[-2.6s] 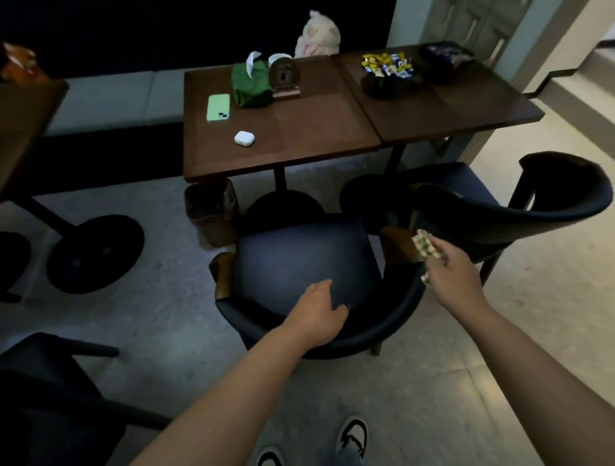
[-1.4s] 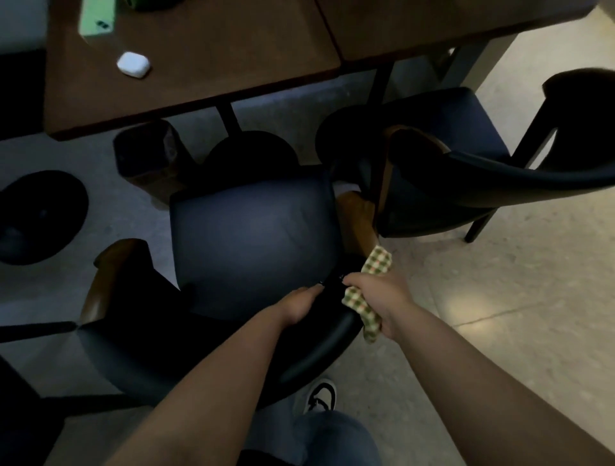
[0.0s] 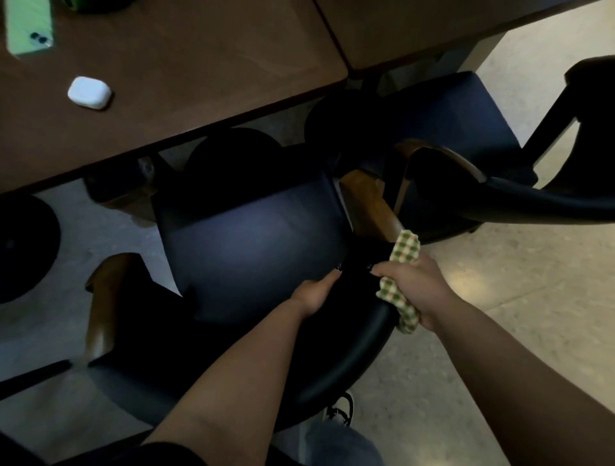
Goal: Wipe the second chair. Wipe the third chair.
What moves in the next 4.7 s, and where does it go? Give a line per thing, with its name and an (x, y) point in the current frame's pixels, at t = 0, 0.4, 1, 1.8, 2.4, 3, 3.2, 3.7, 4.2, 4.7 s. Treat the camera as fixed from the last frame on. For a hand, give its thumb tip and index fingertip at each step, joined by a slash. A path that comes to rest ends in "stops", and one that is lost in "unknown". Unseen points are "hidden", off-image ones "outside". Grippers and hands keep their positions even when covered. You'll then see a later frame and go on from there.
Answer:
green checkered cloth: (400, 279) (410, 259) outside hidden hidden hidden hidden outside outside outside
black chair with wooden armrests: (252, 293) (303, 214) stops
left hand: (343, 268)/(335, 289) (299, 274)/(301, 267) outside unknown
right hand: (372, 266)/(379, 262) (391, 260)/(417, 218) unknown

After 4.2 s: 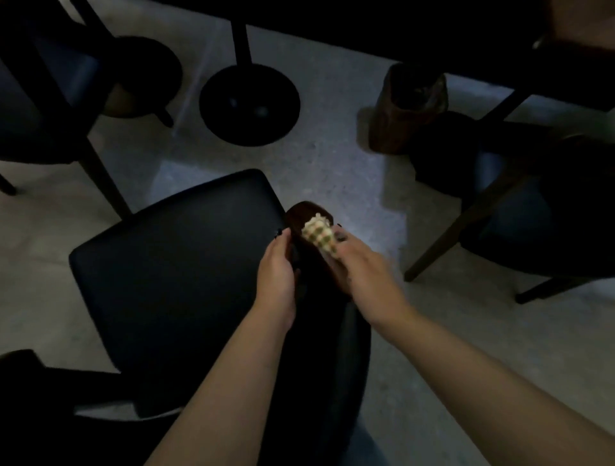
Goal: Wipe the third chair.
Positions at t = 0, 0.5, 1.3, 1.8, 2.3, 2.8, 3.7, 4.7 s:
green checkered cloth: (321, 233) (305, 216) (312, 200) (316, 207) (328, 262) (322, 236) (318, 341) (292, 406)
left hand: (287, 234)/(301, 228) (286, 227)/(297, 224) (265, 240)/(283, 240) (300, 219)/(308, 221) (299, 220)/(314, 226) (303, 224)/(312, 231) (268, 408)/(275, 371) outside
right hand: (332, 241)/(315, 228) (313, 214)/(329, 199) (285, 240)/(282, 234) (317, 205)/(310, 215) (324, 237)/(317, 248) (328, 233)/(314, 248) (288, 376)/(310, 364) (304, 407)/(314, 415)

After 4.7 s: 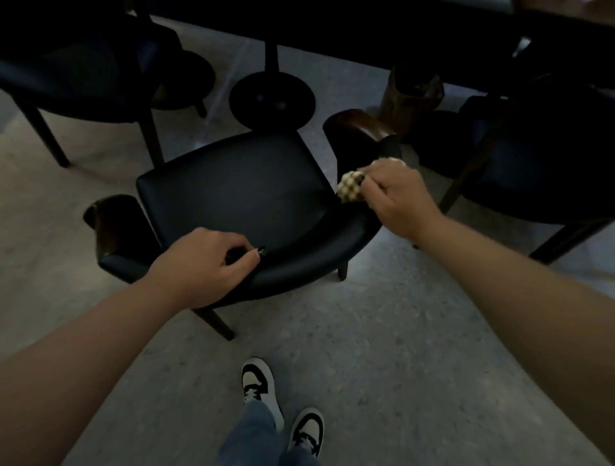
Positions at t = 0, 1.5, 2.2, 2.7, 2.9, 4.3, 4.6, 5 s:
green checkered cloth: (353, 185) (93, 208) (100, 198) (147, 234) (162, 245) (194, 256) (151, 248) (260, 257)
left hand: (260, 249)/(257, 256) (56, 170)/(103, 176) (50, 186)/(85, 196) (116, 193)/(107, 193) (119, 194)/(113, 196) (155, 203)/(168, 194) (166, 212)/(171, 223) (187, 232)/(189, 233)
right hand: (364, 175)/(367, 199) (97, 211)/(114, 208) (101, 192)/(101, 204) (147, 226)/(133, 233) (156, 232)/(150, 243) (195, 253)/(201, 265) (154, 240)/(159, 256) (260, 248)/(258, 253)

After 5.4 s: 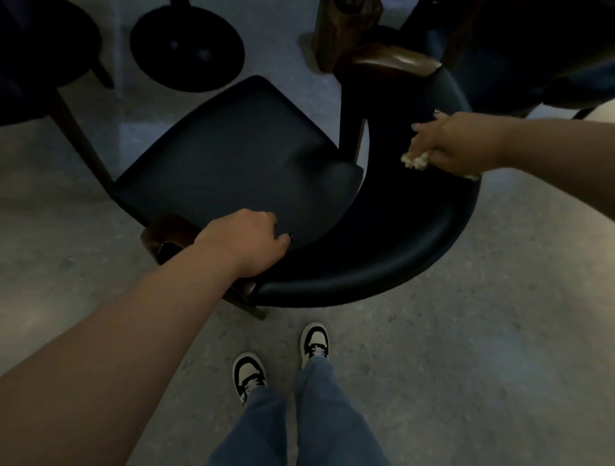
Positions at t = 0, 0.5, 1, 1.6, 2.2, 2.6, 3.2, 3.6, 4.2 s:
green checkered cloth: (418, 160) (402, 117) (364, 142) (346, 204) (274, 251) (262, 260) (267, 256) (337, 236) (392, 177)
left hand: (289, 230)/(273, 224) (294, 223)/(272, 220) (281, 243)/(263, 246) (253, 227)/(252, 227) (247, 214)/(249, 216) (241, 205)/(246, 204) (240, 206)/(221, 181) (275, 228)/(283, 232) (330, 214)/(319, 224)
right hand: (426, 152)/(409, 156) (411, 111)/(400, 103) (362, 141)/(365, 132) (340, 200)/(346, 198) (253, 239)/(254, 252) (264, 251)/(272, 269) (272, 251)/(285, 265) (332, 222)/(334, 235) (397, 178)/(398, 178)

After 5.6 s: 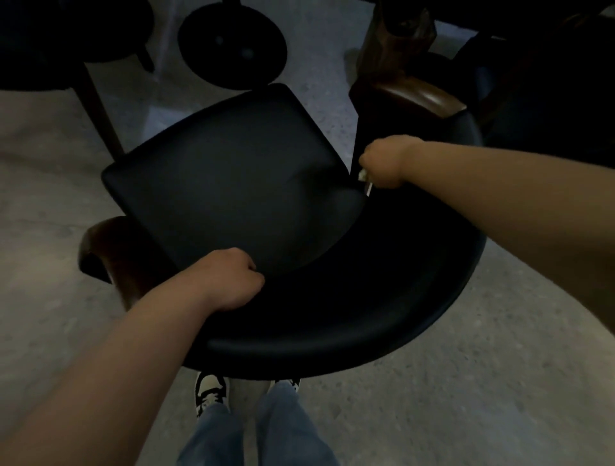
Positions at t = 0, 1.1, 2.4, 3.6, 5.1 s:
green checkered cloth: (364, 177) (289, 287) (246, 304) (176, 372) (141, 282)
left hand: (254, 272)/(255, 273) (229, 228)/(246, 212) (243, 224)/(258, 219) (114, 265)/(161, 283) (60, 218)/(129, 252)
right hand: (363, 180)/(370, 171) (293, 282)/(284, 285) (248, 291)/(253, 297) (189, 390)/(178, 350) (147, 294)/(115, 280)

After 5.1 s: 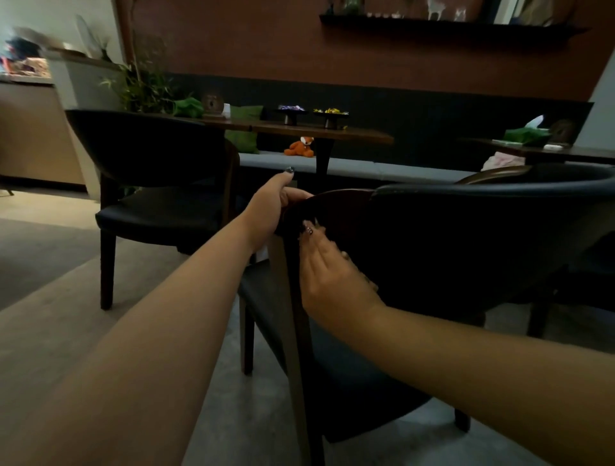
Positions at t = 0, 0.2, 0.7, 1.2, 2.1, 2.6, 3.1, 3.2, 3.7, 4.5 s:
green checkered cloth: (322, 240) (336, 228) (389, 167) (286, 279) (285, 287) (374, 227) (381, 233) (358, 262) (400, 229) (501, 215)
left hand: (293, 174)/(322, 209) (292, 176)/(319, 207) (278, 154)/(320, 208) (284, 157)/(320, 208) (292, 167)/(318, 207) (302, 191)/(298, 212) (308, 187)/(301, 212) (308, 188)/(299, 213) (305, 188)/(300, 214) (440, 158)/(418, 206)
right hand: (315, 270)/(307, 229) (317, 245)/(307, 210) (342, 180)/(334, 145) (300, 292)/(299, 262) (285, 305)/(286, 274) (324, 247)/(313, 223) (347, 260)/(336, 232) (335, 289)/(323, 260) (367, 259)/(350, 232) (444, 233)/(502, 193)

